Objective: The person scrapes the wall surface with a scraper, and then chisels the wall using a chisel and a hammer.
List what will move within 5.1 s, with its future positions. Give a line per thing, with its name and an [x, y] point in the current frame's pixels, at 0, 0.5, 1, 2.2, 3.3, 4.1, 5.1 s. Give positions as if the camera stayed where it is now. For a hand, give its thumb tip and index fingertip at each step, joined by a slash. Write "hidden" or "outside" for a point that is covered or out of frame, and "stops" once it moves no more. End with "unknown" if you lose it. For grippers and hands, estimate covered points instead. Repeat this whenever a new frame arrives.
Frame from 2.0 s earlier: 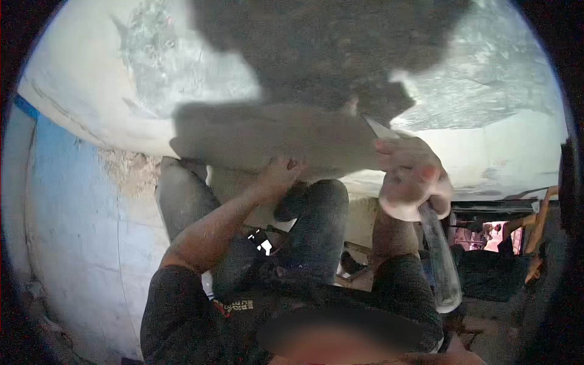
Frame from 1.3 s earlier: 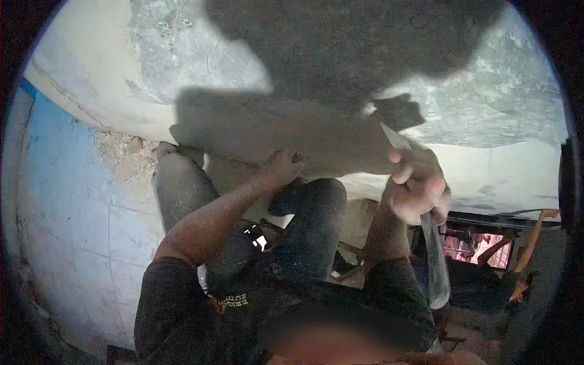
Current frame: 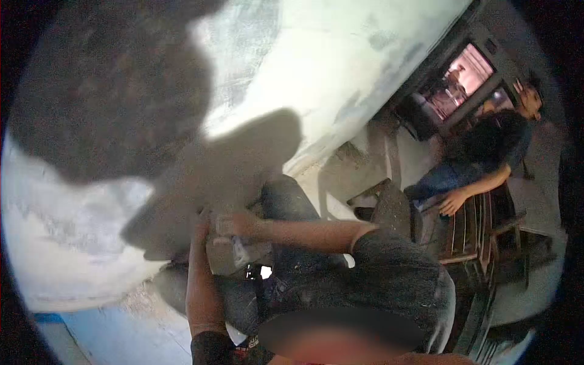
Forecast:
metal paint scraper: [233, 237] [234, 245] [242, 251] [203, 202] [206, 186] [216, 194] [212, 193]
left hand: [212, 217]/[206, 213] [205, 232]/[200, 231] [252, 248]/[240, 250] [205, 233]/[202, 229] [211, 216]/[212, 216] [224, 224]/[227, 228] [222, 204]/[209, 200]
right hand: [229, 242]/[222, 237] [246, 259]/[240, 242] [238, 249]/[232, 240] [195, 220]/[192, 199] [201, 166]/[195, 177] [209, 173]/[205, 186] [206, 179]/[203, 189]

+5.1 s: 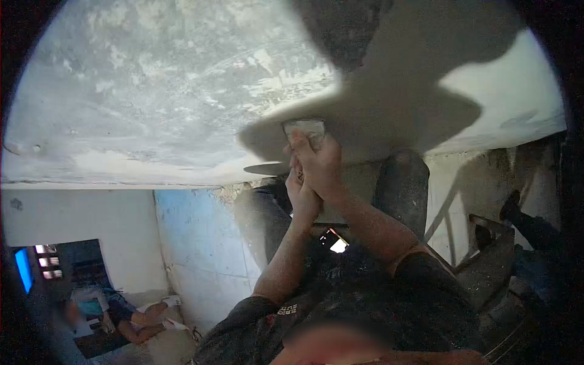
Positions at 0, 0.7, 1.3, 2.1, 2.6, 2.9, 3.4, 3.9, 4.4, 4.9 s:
metal paint scraper: [306, 146] [306, 145] [298, 149] [293, 141] [291, 147] [271, 160] [263, 159] [267, 155] [275, 158] [258, 160]
left hand: [313, 162]/[306, 149] [311, 164]/[313, 161] [298, 162]/[294, 159] [289, 162]/[289, 160] [294, 167]/[306, 172] [280, 178]/[289, 177] [270, 173]/[283, 174] [275, 168]/[288, 160] [285, 169]/[296, 170] [264, 172]/[282, 170]
right hand: [297, 131]/[294, 139] [299, 134]/[297, 136] [295, 132]/[288, 142] [290, 130]/[281, 139] [282, 143]/[282, 145] [258, 156]/[260, 166] [245, 154]/[251, 162] [252, 150]/[262, 160] [256, 147]/[264, 150] [238, 150]/[249, 159]

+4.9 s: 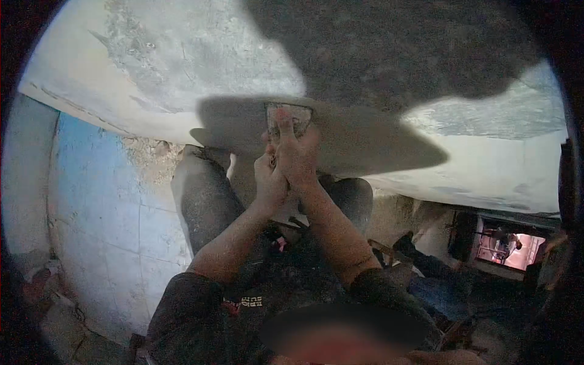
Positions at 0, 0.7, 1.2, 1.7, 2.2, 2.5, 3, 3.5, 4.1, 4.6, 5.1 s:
metal paint scraper: [284, 130] [267, 120] [281, 132] [285, 134] [281, 132] [279, 130] [277, 133] [286, 132] [267, 105] [308, 137] [304, 131]
left hand: [283, 147]/[289, 151] [268, 141]/[270, 135] [278, 151]/[281, 151] [283, 153]/[286, 155] [279, 150]/[280, 146] [278, 150]/[280, 148] [278, 149]/[283, 153] [287, 144]/[293, 147] [272, 126]/[273, 127] [311, 152]/[305, 156] [298, 152]/[283, 134]
right hand: [282, 111]/[276, 124] [265, 104]/[259, 117] [281, 114]/[273, 124] [281, 119]/[282, 124] [278, 112]/[271, 123] [280, 112]/[270, 124] [277, 115]/[268, 126] [294, 118]/[281, 132] [275, 95]/[261, 115] [395, 195]/[391, 199] [346, 195]/[343, 190]

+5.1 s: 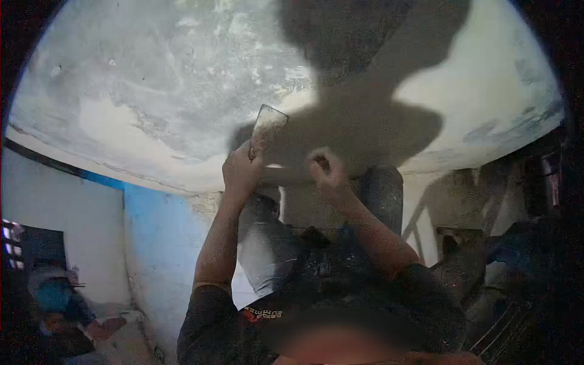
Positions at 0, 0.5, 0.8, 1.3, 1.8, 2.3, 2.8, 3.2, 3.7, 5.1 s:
metal paint scraper: [265, 133] [263, 130] [274, 131] [271, 134] [281, 132] [278, 126] [277, 127] [282, 130] [277, 137] [277, 138]
left hand: [262, 148]/[256, 142] [261, 151]/[257, 152] [279, 139]/[270, 147] [276, 141]/[269, 150] [282, 142]/[268, 140] [281, 137]/[269, 135] [281, 137]/[272, 137] [288, 141]/[280, 147] [281, 145]/[279, 154] [282, 148]/[277, 149]
right hand: [317, 166]/[314, 163] [265, 148]/[257, 130] [272, 146]/[265, 132] [285, 134]/[281, 130] [300, 113]/[283, 119] [298, 109]/[281, 116] [298, 110]/[276, 120] [298, 111]/[280, 125] [298, 119]/[273, 130] [288, 126]/[273, 143]

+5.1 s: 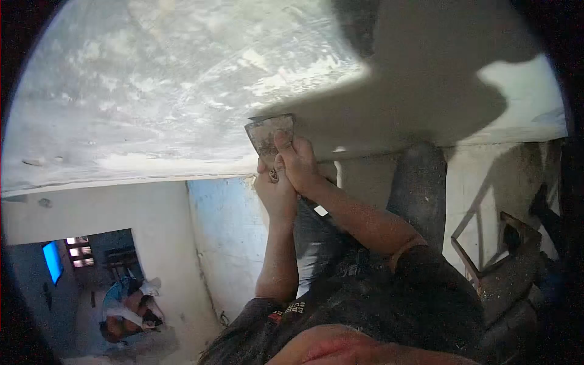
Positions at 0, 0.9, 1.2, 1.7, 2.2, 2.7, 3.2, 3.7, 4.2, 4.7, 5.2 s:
metal paint scraper: [272, 145] [295, 145] [302, 146] [306, 145] [313, 143] [358, 111] [320, 130] [315, 134] [303, 135] [314, 142] [302, 142]
left hand: [282, 156]/[281, 153] [315, 155]/[323, 160] [326, 155]/[334, 158] [336, 149]/[339, 143] [346, 145]/[345, 136] [391, 134]/[394, 127] [346, 148]/[352, 142] [328, 147]/[337, 156] [310, 146]/[325, 152] [319, 155]/[327, 170] [304, 152]/[313, 160]
right hand: [278, 133]/[268, 152] [295, 133]/[296, 150] [302, 132]/[305, 147] [297, 135]/[303, 145] [311, 131]/[317, 139] [369, 100]/[361, 111] [320, 126]/[325, 129] [316, 125]/[321, 142] [304, 127]/[307, 137] [304, 126]/[310, 125] [299, 124]/[302, 123]

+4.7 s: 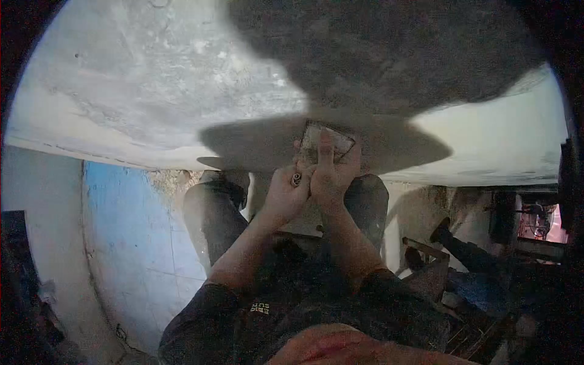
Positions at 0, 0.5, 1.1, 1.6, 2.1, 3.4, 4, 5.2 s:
metal paint scraper: [317, 152] [303, 148] [311, 147] [326, 156] [324, 154] [327, 152] [322, 164] [356, 154]
left hand: [312, 166]/[310, 183] [300, 160]/[294, 170] [305, 162]/[300, 169] [312, 170]/[309, 187] [310, 166]/[306, 183] [310, 160]/[310, 175] [238, 142]/[253, 157] [239, 142]/[256, 156]
right hand: [327, 135]/[323, 135] [321, 130]/[314, 130] [327, 134]/[328, 130] [337, 144]/[331, 144] [333, 139]/[330, 136] [328, 141]/[333, 136] [334, 139]/[347, 133] [368, 133]/[382, 136]

